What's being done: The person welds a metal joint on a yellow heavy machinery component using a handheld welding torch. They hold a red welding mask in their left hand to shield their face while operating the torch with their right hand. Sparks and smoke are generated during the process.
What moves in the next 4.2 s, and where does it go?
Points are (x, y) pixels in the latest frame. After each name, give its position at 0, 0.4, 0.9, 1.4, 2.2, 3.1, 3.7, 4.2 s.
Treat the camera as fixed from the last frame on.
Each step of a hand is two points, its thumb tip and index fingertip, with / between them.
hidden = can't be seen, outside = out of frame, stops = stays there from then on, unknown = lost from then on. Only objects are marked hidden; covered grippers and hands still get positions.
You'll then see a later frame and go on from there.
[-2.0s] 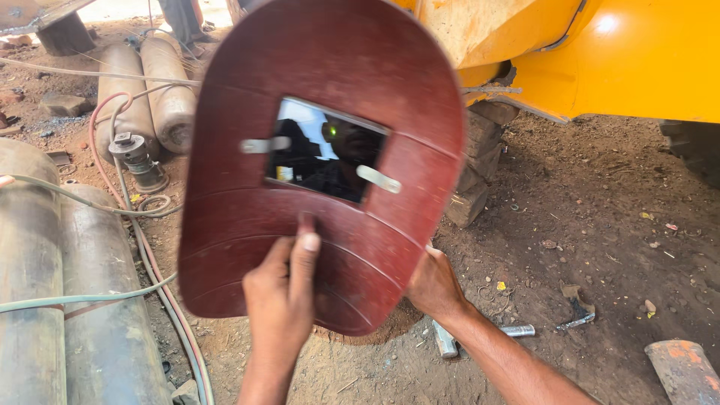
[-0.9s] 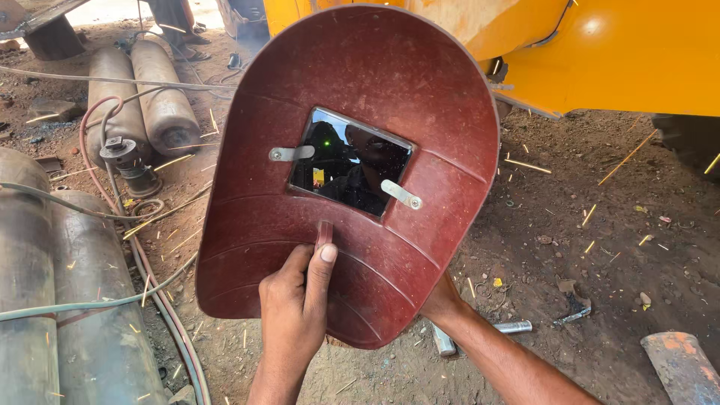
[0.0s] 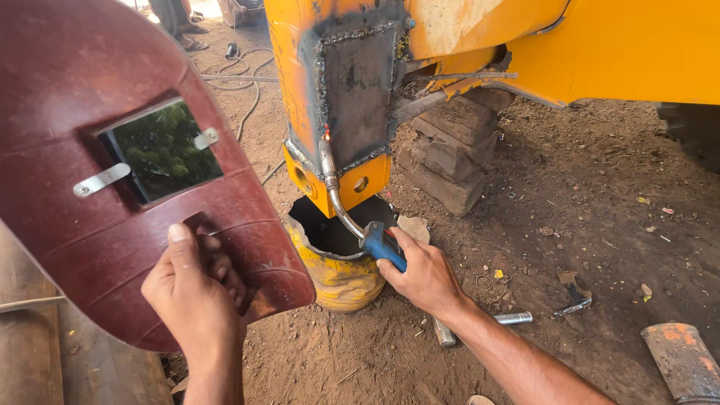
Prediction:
red welding mask: (144, 164) (221, 151) (317, 162) (144, 166) (198, 152) (345, 173) (276, 157) (84, 225)
blue-handled welding torch: (379, 242) (377, 237) (376, 244) (375, 251) (377, 242) (385, 249) (390, 254) (371, 279)
left hand: (174, 226)/(216, 250) (240, 229)/(264, 255) (300, 240)/(309, 255) (176, 230)/(218, 251) (222, 225)/(250, 249) (321, 242)/(325, 253) (264, 233)/(283, 259) (93, 250)/(151, 265)
right hand: (383, 262)/(396, 227) (380, 257)/(394, 224) (387, 264)/(384, 263) (379, 271)/(391, 234) (383, 264)/(397, 231) (380, 272)/(383, 255) (390, 268)/(397, 236) (381, 296)/(382, 262)

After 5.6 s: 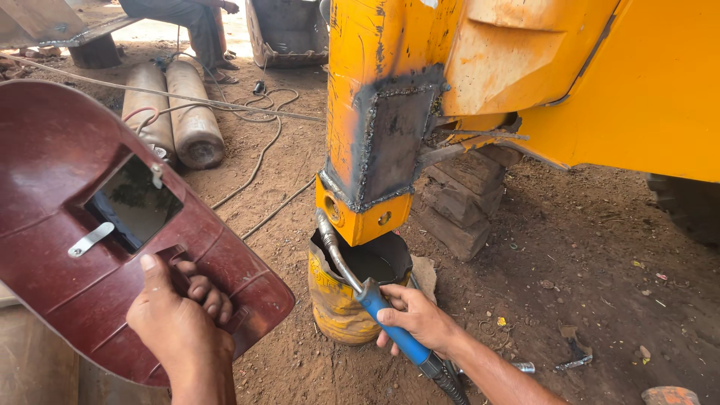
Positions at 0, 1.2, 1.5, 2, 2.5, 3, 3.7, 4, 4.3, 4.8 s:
red welding mask: (122, 225) (191, 227) (226, 212) (244, 202) (352, 200) (388, 211) (377, 212) (381, 219) (329, 204) (178, 204)
blue-handled welding torch: (372, 297) (380, 303) (383, 278) (383, 274) hidden hidden hidden hidden hidden (382, 294)
left hand: (139, 257)/(188, 272) (206, 253)/(238, 274) (237, 245)/(263, 277) (256, 247)/(279, 278) (333, 257)/(342, 283) (364, 266)/(363, 295) (353, 264)/(355, 293) (358, 266)/(357, 292) (311, 252)/(322, 281) (197, 243)/(229, 265)
right hand: (378, 312)/(374, 289) (384, 324)/(388, 290) (383, 300)/(400, 267) (380, 295)/(399, 266) (382, 302)/(389, 279) (389, 307)/(386, 292) (397, 316)/(393, 305) (391, 312)/(386, 297) (381, 313)/(391, 285) (391, 315)/(396, 280)

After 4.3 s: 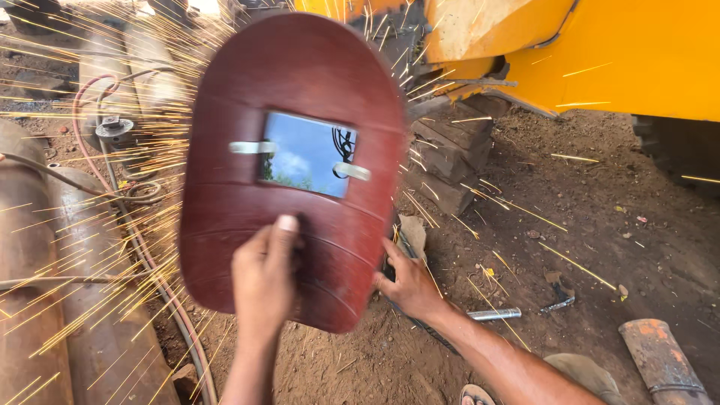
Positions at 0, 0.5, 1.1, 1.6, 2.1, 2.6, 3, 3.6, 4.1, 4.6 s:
red welding mask: (298, 165) (124, 174) (302, 167) (159, 170) (151, 169) (184, 156) (209, 146) (359, 165) (356, 164) (180, 149)
blue-handled welding torch: hidden (366, 256) (395, 253) (384, 246) (364, 256) (362, 233) (363, 226) hidden hidden (364, 242)
left hand: (281, 218)/(297, 247) (151, 216)/(193, 237) (292, 213)/(308, 247) (185, 207)/(220, 237) (174, 213)/(215, 240) (206, 206)/(240, 237) (232, 207)/(260, 234) (333, 224)/(330, 239) (329, 225)/(330, 245) (209, 209)/(242, 235)
right hand: (365, 275)/(375, 247) (374, 277)/(379, 242) (395, 259)/(394, 242) (396, 267)/(399, 233) (369, 277)/(379, 247) (364, 255)/(377, 226) (363, 247)/(378, 219) (378, 257)/(375, 239) (379, 264)/(373, 252) (366, 261)/(381, 230)

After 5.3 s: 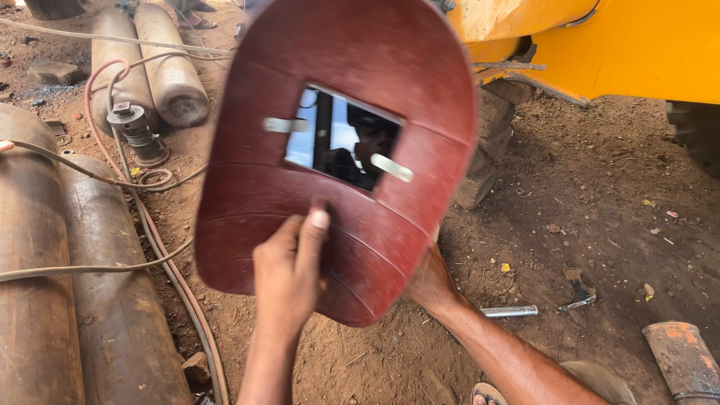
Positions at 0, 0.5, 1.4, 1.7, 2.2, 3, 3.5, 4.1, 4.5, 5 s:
red welding mask: (338, 147) (374, 161) (194, 144) (230, 139) (357, 158) (311, 144) (209, 139) (361, 159) (371, 165) (352, 155)
blue-handled welding torch: hidden hidden (377, 237) (377, 237) (386, 246) (399, 260) (377, 241) hidden hidden hidden
left hand: (316, 215)/(323, 241) (346, 225)/(341, 246) (218, 205)/(253, 233) (248, 206)/(275, 233) (333, 219)/(335, 242) (297, 210)/(314, 238) (231, 205)/(264, 231) (334, 221)/(335, 241) (345, 226)/(343, 247) (321, 218)/(330, 244)
right hand: (376, 255)/(381, 235) (394, 256)/(386, 249) (379, 256)/(393, 225) (378, 256)/(392, 225) (384, 265)/(383, 250) (389, 259)/(394, 247) (380, 259)/(394, 229) (382, 265)/(381, 252) (393, 265)/(386, 253) (384, 269)/(385, 245)

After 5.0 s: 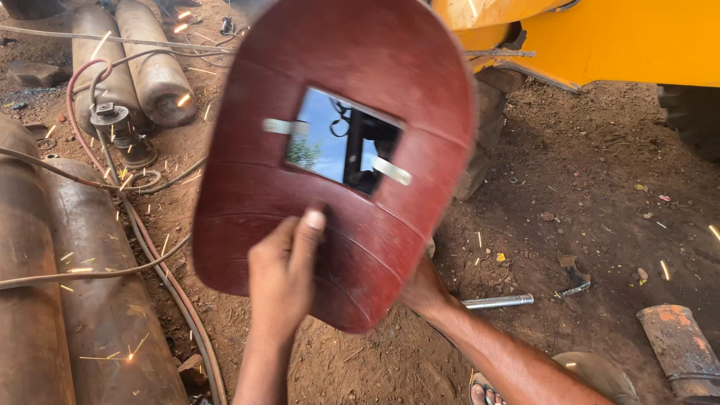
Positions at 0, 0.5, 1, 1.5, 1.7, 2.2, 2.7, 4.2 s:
red welding mask: (336, 149) (169, 146) (310, 145) (360, 162) (358, 162) (193, 143) (227, 140) (180, 146)
left hand: (307, 214)/(318, 239) (198, 206)/(237, 234) (293, 209)/(304, 238) (336, 221)/(329, 246) (334, 222)/(328, 245) (221, 204)/(253, 230) (245, 206)/(272, 231) (206, 205)/(241, 234)
right hand: (376, 263)/(376, 238) (370, 257)/(384, 225) (375, 258)/(382, 235) (382, 265)/(380, 253) (380, 266)/(378, 253) (370, 261)/(384, 229) stops

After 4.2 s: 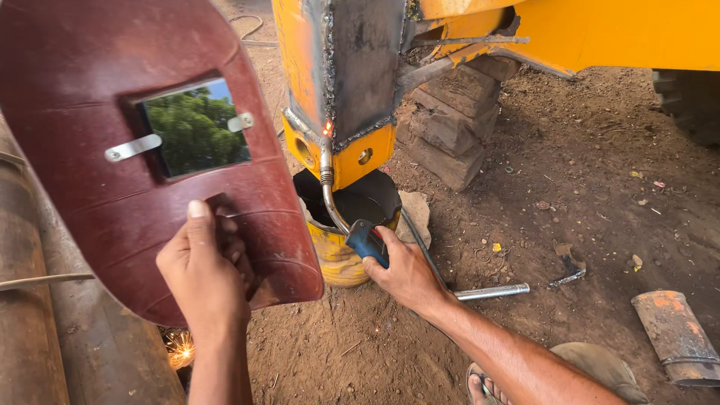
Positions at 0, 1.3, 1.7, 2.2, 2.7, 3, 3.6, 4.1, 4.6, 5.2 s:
red welding mask: (169, 142) (346, 156) (238, 133) (195, 137) (345, 154) (348, 156) (264, 136) (185, 141) (336, 150) (343, 156)
left hand: (197, 202)/(234, 231) (323, 216)/(319, 242) (246, 197)/(271, 227) (220, 200)/(252, 228) (322, 214)/(325, 241) (328, 215)/(326, 240) (262, 202)/(282, 230) (212, 202)/(245, 231) (314, 212)/(318, 239) (323, 217)/(322, 243)
right hand: (368, 258)/(381, 226) (376, 264)/(373, 255) (375, 263)/(388, 235) (372, 258)/(383, 229) (372, 264)/(372, 244) (371, 259)/(368, 247) (370, 260)/(381, 229) (370, 258)/(383, 229) (374, 261)/(373, 242) (372, 262)/(367, 248)

